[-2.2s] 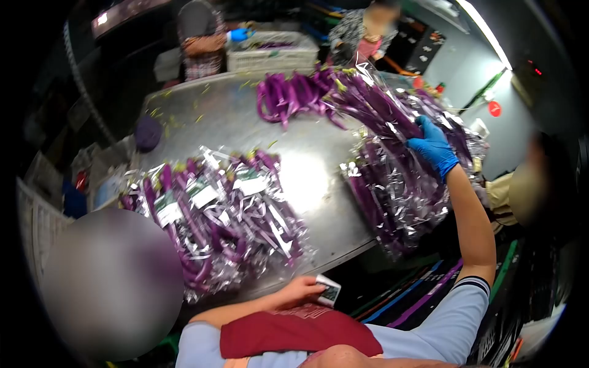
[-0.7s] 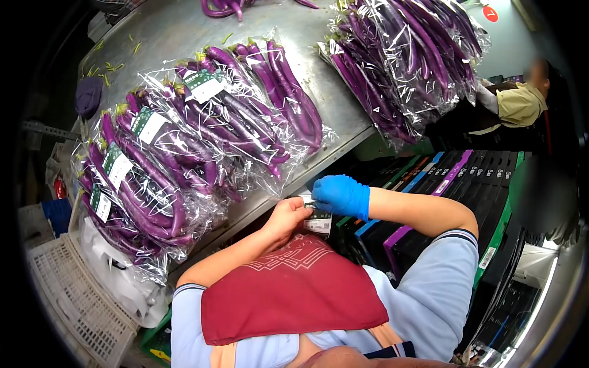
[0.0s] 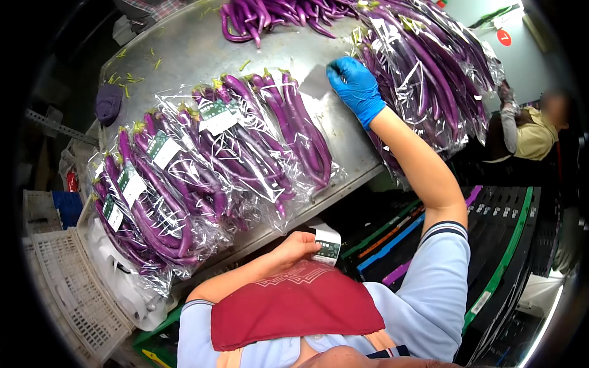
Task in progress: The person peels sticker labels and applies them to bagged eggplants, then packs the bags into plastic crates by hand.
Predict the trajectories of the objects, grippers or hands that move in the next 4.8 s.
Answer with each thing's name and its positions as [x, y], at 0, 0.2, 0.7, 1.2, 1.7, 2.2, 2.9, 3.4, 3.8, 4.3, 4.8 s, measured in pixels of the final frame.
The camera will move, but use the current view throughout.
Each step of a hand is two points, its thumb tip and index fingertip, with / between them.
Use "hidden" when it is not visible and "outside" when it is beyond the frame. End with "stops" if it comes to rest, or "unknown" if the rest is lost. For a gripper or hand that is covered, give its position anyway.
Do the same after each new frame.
clear bag of eggplants: [300, 129] [300, 129] [301, 129] [230, 130] [206, 160] stops
clear bag of eggplants: hidden hidden hidden hidden [447, 43] [379, 34] [309, 138] stops
green and white sticker label: [317, 82] [295, 87] [303, 110] [219, 92] [196, 127] stops
green and white sticker label: hidden hidden hidden hidden hidden hidden hidden [317, 234] [318, 230] [312, 71] [304, 113]
right hand: [330, 70]/[333, 69] [309, 101]/[309, 98] [310, 136]/[311, 120] [247, 134]/[249, 116] [465, 72]/[474, 64] [394, 38]/[399, 40] [330, 234]/[324, 223] [319, 246]/[323, 240] [319, 229]/[321, 224] [327, 68]/[332, 69] [320, 134]/[327, 123]

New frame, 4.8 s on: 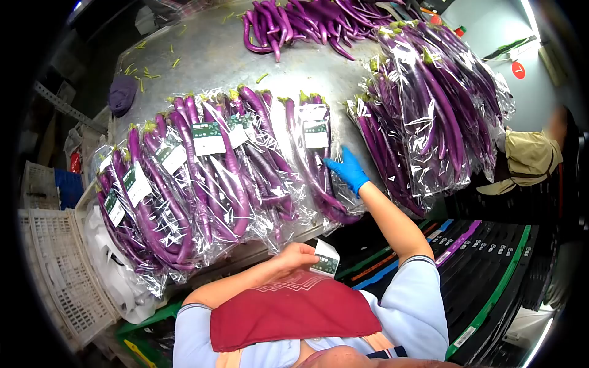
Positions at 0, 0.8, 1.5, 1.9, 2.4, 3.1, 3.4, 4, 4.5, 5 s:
strip of green and white sticker labels: [325, 259] [315, 272] [323, 271] [321, 271] [320, 264] [321, 259] [318, 261] [319, 271] [329, 261] [327, 253]
clear bag of eggplants: [319, 158] [184, 186] [186, 197] stops
clear bag of eggplants: hidden hidden [460, 93] [358, 128] [297, 158] stops
clear bag of eggplants: hidden hidden hidden hidden hidden [355, 179] [355, 179] [355, 179] [360, 168] [360, 146]
green and white sticker label: [316, 134] [165, 130] [159, 159] stops
left hand: [319, 259]/[320, 259] [307, 273]/[313, 273] [315, 271]/[321, 272] [315, 272]/[323, 270] [312, 262]/[319, 257] [316, 256]/[324, 257] [315, 256]/[319, 256] [317, 266]/[320, 268] [327, 260]/[331, 259] [323, 250]/[328, 249]
right hand: [328, 159]/[336, 148] [196, 186]/[202, 164] [471, 109]/[483, 99] [353, 119]/[361, 101] [313, 165]/[315, 157] [327, 234]/[326, 223] [321, 258]/[320, 248] [321, 252]/[324, 248] [346, 180]/[353, 160] [349, 137]/[357, 116]

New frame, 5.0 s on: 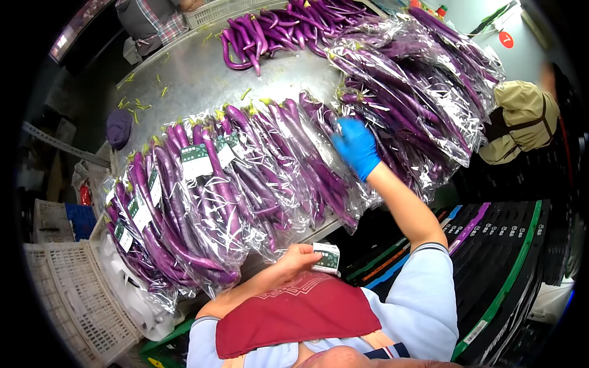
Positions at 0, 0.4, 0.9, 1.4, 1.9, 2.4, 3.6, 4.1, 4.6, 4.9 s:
clear bag of eggplants: [285, 167] [285, 167] [285, 167] [285, 167] [292, 161] [281, 148] [283, 156] stops
clear bag of eggplants: [318, 164] [330, 149] [312, 160] [307, 145] [316, 158] stops
left hand: [320, 255]/[327, 253] [319, 251]/[326, 249] [320, 253]/[327, 250] [317, 254]/[325, 250] [315, 254]/[324, 249] [318, 257]/[327, 253] [321, 265]/[328, 265] [325, 286]/[334, 269] [317, 268]/[323, 265] [316, 267]/[320, 266]
right hand: [333, 140]/[338, 117] [336, 145]/[333, 133] [313, 165]/[312, 144] [318, 148]/[317, 130] [297, 148]/[302, 139] [275, 140]/[273, 123] [323, 258]/[321, 248] [336, 231]/[324, 234] [330, 245]/[341, 253] [320, 268]/[321, 261]

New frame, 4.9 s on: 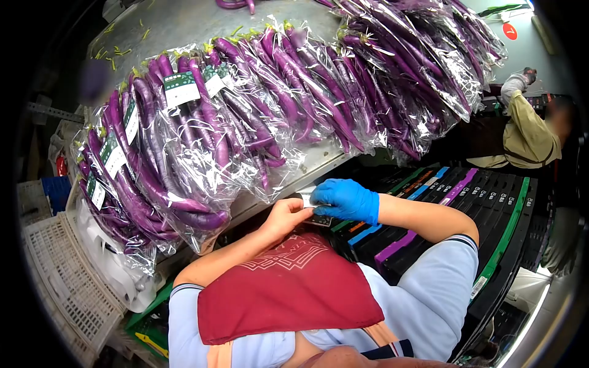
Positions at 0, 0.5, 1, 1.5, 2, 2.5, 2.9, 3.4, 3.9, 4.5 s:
strip of green and white sticker labels: [315, 206] [326, 197] [320, 201] [321, 201] [315, 202] [316, 207] [321, 210] [332, 217] [322, 215] [318, 223]
clear bag of eggplants: [276, 89] [276, 89] [276, 89] [283, 86] [290, 83] [280, 77] [280, 77] hidden hidden hidden
clear bag of eggplants: [318, 89] [318, 89] [318, 89] [318, 89] [318, 89] [328, 86] [335, 76] [283, 78] stops
green and white sticker label: [311, 197] [333, 156] [273, 29] [277, 69] [287, 67] [278, 57] [278, 57] hidden hidden hidden
green and white sticker label: hidden hidden hidden hidden hidden hidden hidden hidden [324, 201] [315, 141]
left hand: [311, 210]/[315, 209] [317, 216]/[319, 216] [314, 210]/[316, 208] [316, 205]/[319, 203] [311, 206]/[314, 206] [312, 209]/[317, 206] [316, 212]/[322, 210] [321, 214]/[329, 207] [315, 219]/[321, 219] [313, 222]/[316, 219]
right hand: [318, 210]/[319, 202] [337, 139]/[333, 134] [290, 36]/[282, 26] [279, 44]/[288, 44] [283, 31]/[289, 34] [323, 69]/[336, 63] [331, 43]/[333, 43] [305, 202]/[300, 186] [328, 186]/[327, 176] [330, 143]/[329, 143]

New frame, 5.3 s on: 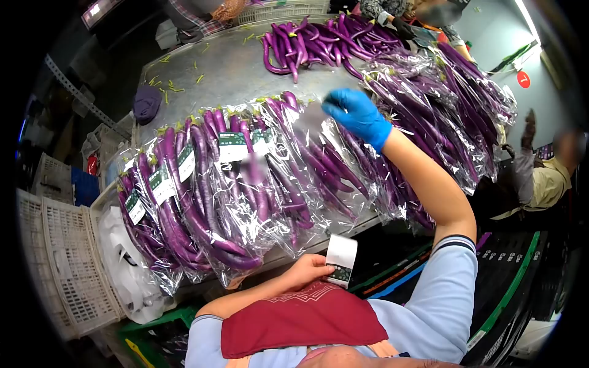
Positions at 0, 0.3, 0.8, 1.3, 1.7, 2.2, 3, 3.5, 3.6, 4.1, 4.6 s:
strip of green and white sticker labels: [341, 261] [335, 265] [341, 267] [340, 270] [348, 275] [336, 277] [342, 267] [339, 266] [341, 268] [321, 278] [333, 319]
clear bag of eggplants: [368, 161] [368, 161] [365, 160] [323, 137] [313, 155] stops
green and white sticker label: [311, 121] [299, 137] [300, 137] [300, 137] hidden hidden hidden hidden hidden hidden hidden
green and white sticker label: hidden hidden hidden hidden hidden [331, 262] [320, 126] [295, 146] stops
left hand: [333, 269]/[337, 267] [332, 264]/[336, 263] [335, 266]/[338, 264] [336, 269]/[340, 267] [336, 278]/[342, 277] [332, 272]/[335, 273] [334, 272]/[339, 273] [333, 266]/[339, 266] [333, 269]/[339, 269] [313, 283]/[315, 281] [332, 319]/[334, 318]
right hand: [325, 108]/[327, 105] [313, 153]/[308, 148] [368, 162]/[377, 149] [327, 162]/[327, 134] [341, 268]/[339, 257] [335, 270]/[340, 264] [338, 109]/[340, 106] [321, 161]/[314, 155] [327, 155]/[318, 147] [328, 292]/[334, 285] [328, 331]/[329, 327]

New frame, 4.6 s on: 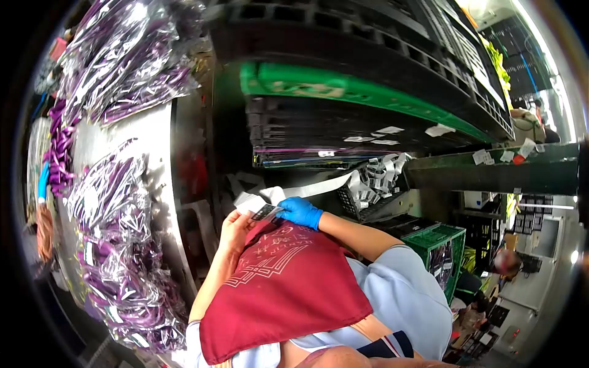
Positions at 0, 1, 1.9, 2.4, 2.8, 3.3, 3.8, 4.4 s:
clear bag of eggplants: [127, 281] [127, 281] [133, 299] [127, 296] [129, 315] outside outside [327, 357]
clear bag of eggplants: [110, 189] [110, 189] [97, 197] [88, 225] [94, 226] [77, 329] outside [301, 355]
green and white sticker label: [97, 292] [97, 292] [113, 319] [150, 366] outside outside outside outside
green and white sticker label: [90, 200] [90, 200] hidden hidden hidden hidden outside outside
left hand: [247, 212]/[249, 209] [164, 343]/[161, 333] [123, 313]/[124, 331] [120, 319]/[128, 324] [119, 342]/[120, 341] outside outside [329, 365]/[332, 367]
right hand: [278, 216]/[277, 211] [239, 208]/[238, 206] [100, 263]/[107, 268] [105, 289]/[107, 290] [110, 301]/[110, 301] outside outside [294, 359]/[295, 363]

